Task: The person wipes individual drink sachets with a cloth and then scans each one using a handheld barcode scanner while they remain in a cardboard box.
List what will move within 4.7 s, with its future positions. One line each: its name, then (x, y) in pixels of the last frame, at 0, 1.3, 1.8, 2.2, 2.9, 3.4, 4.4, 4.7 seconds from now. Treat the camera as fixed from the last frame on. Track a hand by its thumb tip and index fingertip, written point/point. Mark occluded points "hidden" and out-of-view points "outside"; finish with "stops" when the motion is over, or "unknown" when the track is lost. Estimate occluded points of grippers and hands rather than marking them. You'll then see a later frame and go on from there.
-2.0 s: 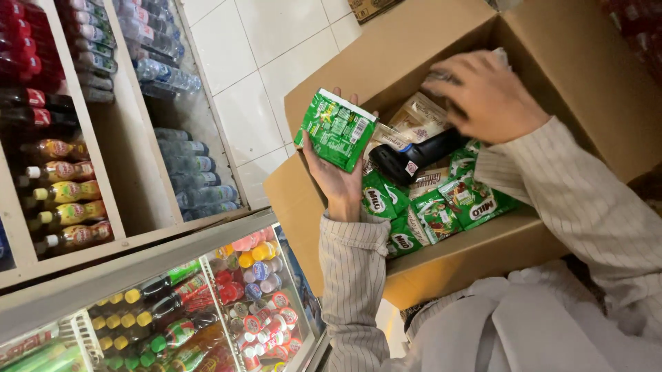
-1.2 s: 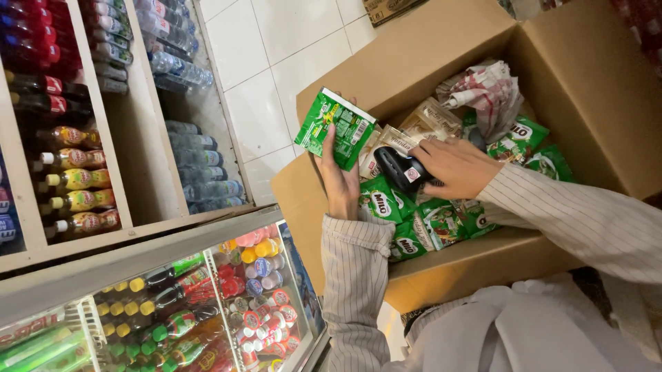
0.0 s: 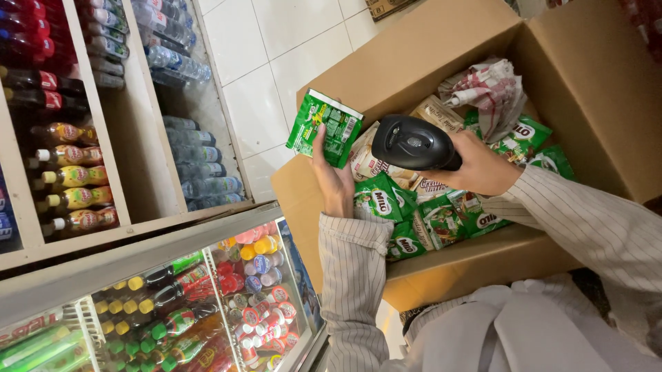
black handheld barcode scanner: (419, 146) (418, 149) (409, 169) (415, 171) outside outside (597, 106) (456, 142)
green Milo sachet: (325, 128) (324, 130) (333, 131) (336, 156) (402, 134) outside hidden hidden
left hand: (321, 130)/(320, 116) (318, 130)/(320, 115) (306, 136)/(318, 122) (334, 139)/(347, 140) (387, 127)/(406, 112) (372, 127)/(384, 113) (443, 128)/(438, 123) (481, 173)/(484, 155)
right hand: (423, 179)/(420, 153) (423, 180)/(421, 157) (424, 189)/(416, 159) (422, 193)/(409, 157) (465, 139)/(467, 112) outside outside (445, 130)/(444, 122)

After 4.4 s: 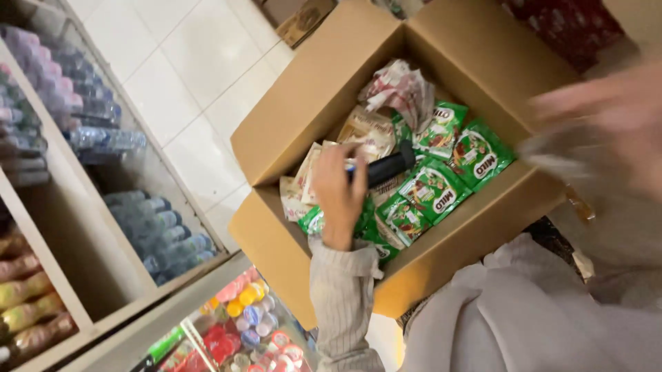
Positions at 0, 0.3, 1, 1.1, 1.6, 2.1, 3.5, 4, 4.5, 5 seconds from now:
white and red checked cloth: (400, 91) (400, 91) (400, 91) (400, 91) (400, 91) (400, 91) (366, 110) (335, 145) (357, 122) (344, 120)
black handheld barcode scanner: (381, 167) (334, 189) (311, 183) (311, 182) (300, 189) stops
green Milo sachet: (441, 128) (441, 128) (441, 128) (407, 138) (404, 139) (377, 152) (313, 154) (356, 189) (318, 157) (354, 170)
left hand: (357, 149)/(352, 145) (415, 173)/(410, 156) (370, 163)/(371, 135) (381, 161)/(376, 135) (410, 164)/(394, 138) (385, 160)/(390, 153) (282, 160)/(287, 127) (322, 173)/(331, 144) (286, 161)/(303, 124) (327, 164)/(346, 138)
right hand: (529, 136)/(526, 109) (366, 145)/(364, 137) (422, 127)/(414, 113) (423, 128)/(415, 115) (422, 131)/(417, 127) (369, 137)/(363, 130) (364, 131)/(366, 85) (339, 178)/(321, 138) (356, 149)/(354, 105) (340, 151)/(320, 107)

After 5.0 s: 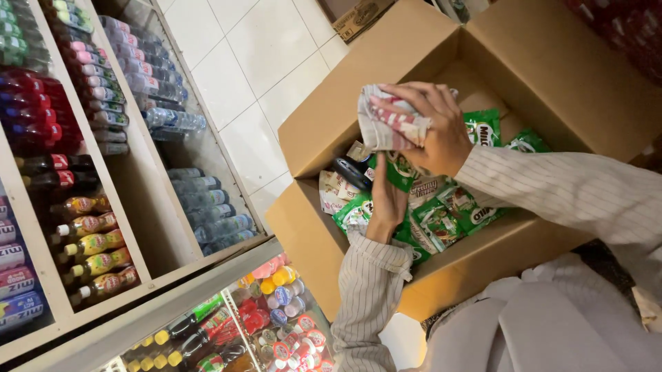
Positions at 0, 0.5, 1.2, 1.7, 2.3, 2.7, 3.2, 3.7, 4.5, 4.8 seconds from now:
white and red checked cloth: (395, 117) (370, 168) (424, 92) (422, 131) (401, 168) (392, 174) (408, 119) (383, 182) (422, 139) (389, 171)
green Milo sachet: (398, 168) (379, 134) (378, 152) (362, 137) (352, 153) (391, 141) (397, 170) (398, 140) (381, 162) (380, 160)
left hand: (371, 160)/(392, 137) (328, 159)/(362, 116) (357, 150)/(369, 122) (337, 147)/(328, 125) (309, 171)/(333, 119) (346, 164)/(366, 134) (371, 161)/(403, 143) (358, 148)/(383, 131) (342, 153)/(383, 115) (381, 154)/(395, 126)
right hand: (387, 148)/(374, 102) (372, 199)/(348, 170) (418, 93)/(413, 94) (393, 140)/(388, 120) (394, 185)/(384, 162) (377, 216)/(356, 185) (386, 148)/(381, 101) (374, 203)/(348, 183) (394, 165)/(385, 129) (386, 198)/(355, 170)

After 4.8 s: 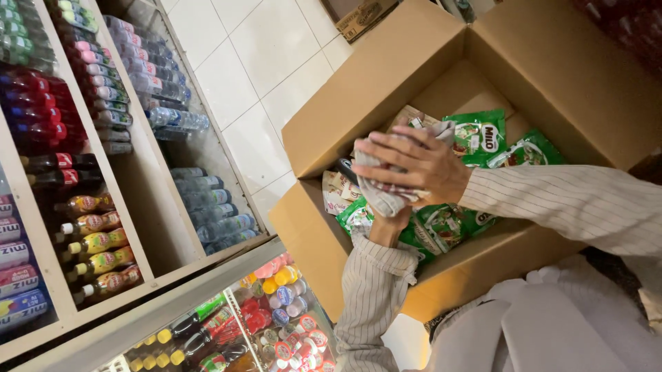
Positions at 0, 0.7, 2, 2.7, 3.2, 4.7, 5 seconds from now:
white and red checked cloth: (391, 174) (421, 117) (427, 128) (394, 162) (413, 112) (454, 115) (474, 120)
green Milo sachet: (381, 161) (379, 155) (364, 148) (394, 133) (401, 153) (378, 155) (385, 147)
left hand: (382, 156)/(397, 127) (332, 159)/(370, 117) (347, 151)/(354, 134) (351, 168)/(375, 139) (403, 156)/(405, 141) (365, 155)/(379, 159) (358, 151)/(373, 137)
right hand: (387, 200)/(356, 172) (415, 124)/(408, 84) (394, 137)/(397, 128) (380, 187)/(353, 169) (405, 126)/(391, 90) (423, 93)/(441, 89) (414, 121)/(412, 111)

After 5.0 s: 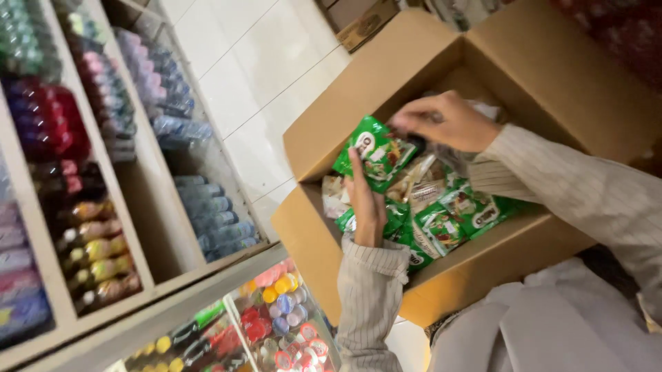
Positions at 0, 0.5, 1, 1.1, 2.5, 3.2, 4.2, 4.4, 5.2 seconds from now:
white and red checked cloth: (463, 129) (463, 129) (463, 129) (463, 129) (463, 129) (463, 129) (463, 129) (463, 129) (413, 121)
green Milo sachet: (374, 153) (432, 109) outside outside hidden hidden hidden hidden hidden
green Milo sachet: (477, 209) (477, 209) (477, 209) (477, 209) (477, 209) (462, 199) (367, 130) (365, 151) (336, 152)
left hand: (347, 157)/(362, 144) (362, 150)/(371, 132) (477, 184)/(478, 170) (475, 188)/(473, 174) (441, 186)/(432, 180) (444, 195)/(432, 178) (367, 152)/(355, 129) (329, 146)/(349, 112) (296, 162)/(315, 123)
right hand: (400, 128)/(399, 118) (471, 123)/(473, 89) outside outside unknown

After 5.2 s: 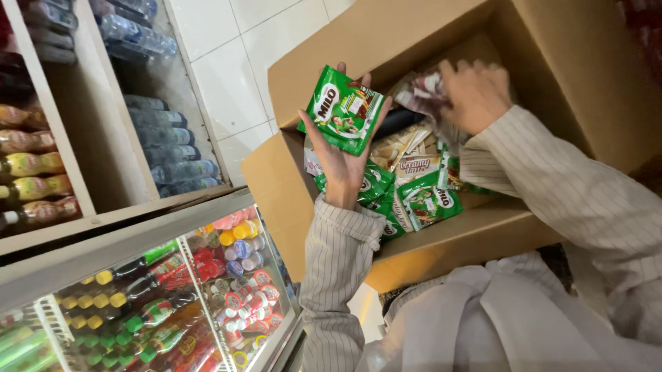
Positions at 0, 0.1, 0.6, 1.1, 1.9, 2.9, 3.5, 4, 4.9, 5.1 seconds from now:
white and red checked cloth: (429, 98) (429, 88) (380, 134) (422, 86) (401, 104) (387, 117) (413, 102) (421, 124) (374, 175) (389, 153)
green Milo sachet: (342, 111) (342, 113) (387, 93) (405, 152) (398, 163) hidden (383, 128) (371, 129) (364, 115) (352, 127)
left hand: (297, 111)/(327, 71) (297, 112)/(327, 71) (344, 133)/(376, 110) (389, 132)/(415, 122) (355, 139)/(385, 113) (333, 131)/(373, 102) (359, 117)/(393, 105) (339, 124)/(341, 87) (336, 121)/(366, 86) (308, 130)/(340, 83)
right hand: (447, 119)/(449, 72) (451, 98)/(458, 65) (370, 171)/(372, 117) (398, 108)/(410, 57) (376, 142)/(374, 95) (376, 153)/(362, 110) (413, 89)/(413, 65) (406, 126)/(396, 109) (391, 161)/(385, 148) (395, 149)/(391, 132)

